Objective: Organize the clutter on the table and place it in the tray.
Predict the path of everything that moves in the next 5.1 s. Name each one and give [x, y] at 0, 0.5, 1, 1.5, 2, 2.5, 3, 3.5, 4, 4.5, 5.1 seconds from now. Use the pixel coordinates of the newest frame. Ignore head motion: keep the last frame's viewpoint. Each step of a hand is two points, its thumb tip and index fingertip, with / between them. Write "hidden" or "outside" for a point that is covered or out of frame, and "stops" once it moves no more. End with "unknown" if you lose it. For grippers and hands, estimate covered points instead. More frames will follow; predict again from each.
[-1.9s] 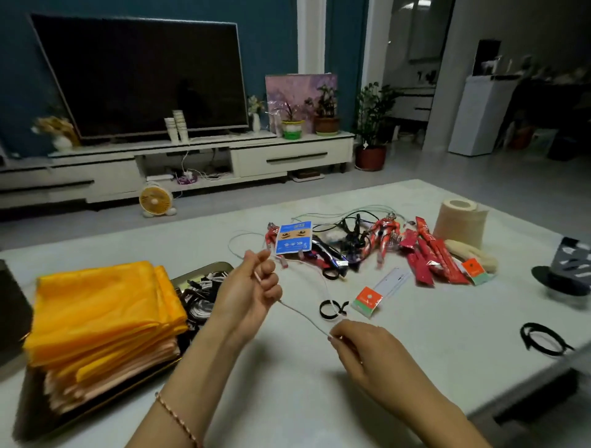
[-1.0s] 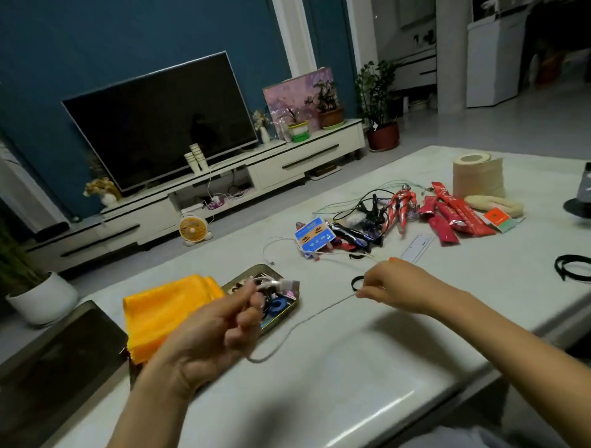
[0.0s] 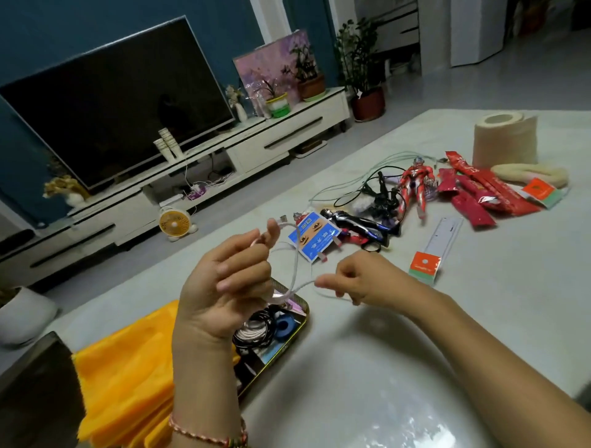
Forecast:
white charging cable: [289, 290] [312, 282] [277, 283] [319, 262] [308, 274] [369, 288] [368, 305] [321, 273] [293, 274] [346, 296] [316, 273]
left hand: [265, 244]/[291, 236] [315, 255]/[335, 255] [254, 246]/[266, 238] [321, 256]/[330, 276] [307, 242]/[318, 248] [356, 242]/[362, 265] [356, 243]/[365, 263] [305, 231]/[315, 244] [277, 235]/[284, 238] [355, 260]/[374, 278] [315, 247]/[316, 252]
right hand: [310, 281]/[338, 296] [310, 260]/[306, 251] [306, 298]/[308, 313] [327, 249]/[357, 265] [315, 270]/[316, 277] [355, 224]/[344, 242] [354, 244]/[358, 260] [326, 273]/[347, 268] [330, 276]/[329, 292] [372, 254]/[393, 275] [327, 289]/[315, 270]

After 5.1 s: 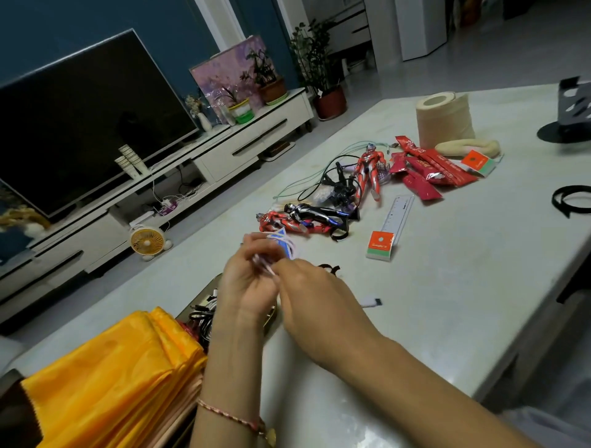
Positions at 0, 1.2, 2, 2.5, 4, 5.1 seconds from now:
white charging cable: [271, 260] [325, 268] [334, 273] [345, 290] [321, 295] [336, 317]
left hand: [271, 236]/[269, 240] [321, 244]/[337, 250] [310, 225]/[327, 235] [332, 233]/[330, 218] [301, 270]/[308, 272] [323, 282]/[327, 309]
right hand: [280, 273]/[268, 256] [339, 237]/[325, 248] [335, 232]/[330, 241] [335, 225]/[330, 255] [315, 243]/[323, 272] [317, 255]/[321, 276]

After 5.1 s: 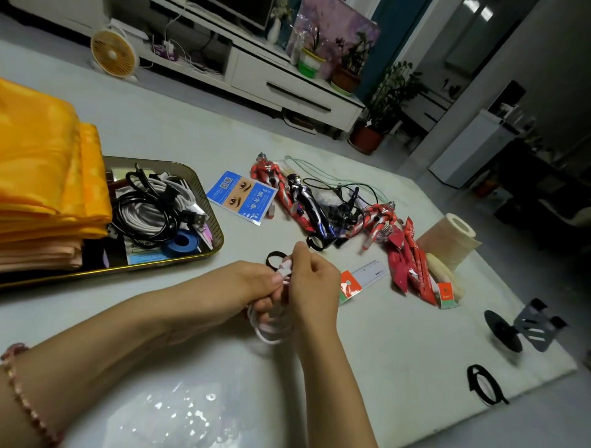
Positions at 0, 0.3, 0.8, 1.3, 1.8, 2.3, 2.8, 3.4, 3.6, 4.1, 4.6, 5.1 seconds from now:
white charging cable: [272, 314] [251, 280] [266, 294] [271, 306] [259, 282] [263, 295] [270, 308] [295, 306] [286, 302] [260, 321] [249, 312] [257, 316]
black velcro cable tie: [276, 260] [285, 263] [294, 213] [290, 213] [267, 259] [265, 284] [271, 303] [290, 299] [287, 269] [269, 280] [256, 281] [268, 274]
left hand: [294, 277]/[280, 305] [249, 241]/[249, 259] [269, 252]/[268, 276] [280, 264]/[275, 290] [255, 218]/[271, 249] [265, 236]/[258, 272] [279, 241]/[271, 265] [301, 270]/[289, 281] [285, 247]/[278, 268] [263, 248]/[259, 271] [258, 241]/[254, 265] [270, 240]/[264, 255]
right hand: [300, 246]/[288, 267] [281, 258]/[279, 247] [297, 237]/[294, 226] [298, 228]/[283, 230] [278, 277]/[277, 289] [242, 286]/[269, 232] [256, 302]/[272, 270] [282, 293]/[285, 294] [280, 270]/[279, 255] [261, 276]/[254, 272] [254, 279]/[253, 266] [265, 283]/[263, 272]

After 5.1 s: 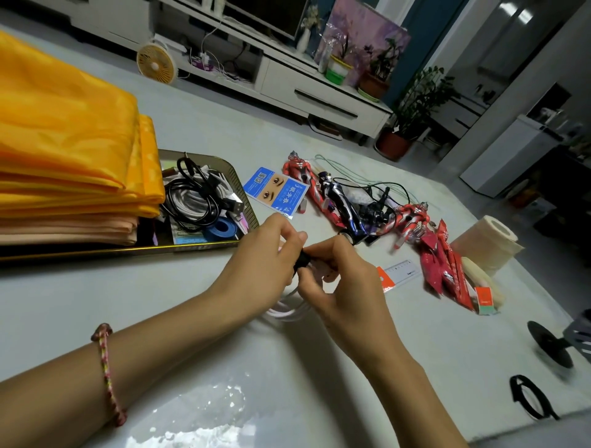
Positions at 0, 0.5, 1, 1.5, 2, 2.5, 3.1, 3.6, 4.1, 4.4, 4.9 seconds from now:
white charging cable: [291, 300] [307, 303] [316, 304] [321, 308] [302, 291] [291, 298] [298, 215] [201, 172] [206, 172] stops
black velcro cable tie: [302, 260] [314, 266] [322, 283] [329, 289] [310, 248] [298, 257] [298, 180] [250, 169] [209, 160] stops
blue eye-patch packet: [276, 191] [276, 191] [276, 191] [276, 191] [276, 191] [276, 191] [276, 191] [276, 191] [276, 191] [262, 181] [272, 189]
ruler in orange-labelled sleeve: [394, 276] [394, 276] [394, 276] [394, 276] [394, 276] [394, 276] [394, 276] [394, 276] [394, 276] [394, 276] [363, 252]
left hand: [305, 227]/[298, 242] [316, 238]/[308, 251] [332, 255]/[316, 258] [346, 262]/[327, 261] [301, 225]/[296, 244] [292, 225]/[294, 247] [254, 178]/[285, 195] [246, 217]/[262, 207] [282, 237]/[290, 236] [272, 242]/[285, 234] [266, 250]/[281, 245]
right hand: [299, 269]/[298, 257] [320, 265]/[302, 272] [307, 277]/[292, 270] [310, 289]/[295, 294] [307, 243]/[306, 239] [301, 255]/[294, 247] [303, 189]/[298, 180] [219, 159]/[214, 169] [325, 218]/[321, 211] [298, 211]/[293, 192] [338, 284]/[361, 266]

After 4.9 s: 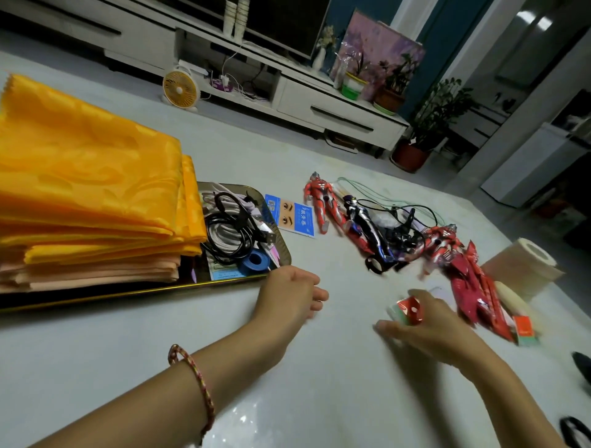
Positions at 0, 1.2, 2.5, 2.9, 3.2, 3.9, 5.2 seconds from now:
ruler in orange-labelled sleeve: [417, 306] hidden hidden hidden outside [487, 418] [481, 396]
dark translucent gold-rimmed tray: outside outside hidden [178, 134] outside outside [420, 382]
long pink-red sachet: [464, 299] [464, 299] [464, 299] [464, 299] [464, 299] [464, 299] [483, 289]
left hand: [302, 285]/[318, 281] [279, 321]/[301, 327] unknown
right hand: [374, 319]/[396, 298] [327, 337]/[322, 316] [251, 330]/[256, 278] unknown

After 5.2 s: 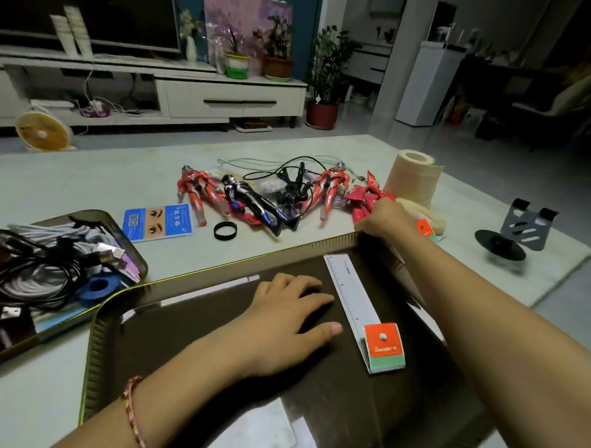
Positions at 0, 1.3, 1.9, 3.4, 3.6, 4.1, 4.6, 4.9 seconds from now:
long pink-red sachet: [361, 212] [387, 278] stops
long orange-red sachet: [410, 222] [410, 222] [389, 210] [368, 295] stops
long pink-red sachet: [385, 218] [385, 218] [385, 218] [379, 208] [373, 204] [328, 274] [354, 301] [354, 301]
left hand: [340, 321]/[342, 284] [347, 337]/[342, 270] [356, 330]/[344, 283] [336, 313]/[340, 281] [334, 310]/[339, 280] [328, 303]/[331, 259] [337, 316]/[346, 275] [336, 316]/[348, 279]
right hand: [357, 221]/[370, 215] [386, 224]/[383, 216] [386, 214]/[402, 218] [365, 214]/[373, 205] [369, 222]/[377, 208] [362, 321]/[334, 287] [379, 221]/[369, 204] [344, 214]/[349, 197]

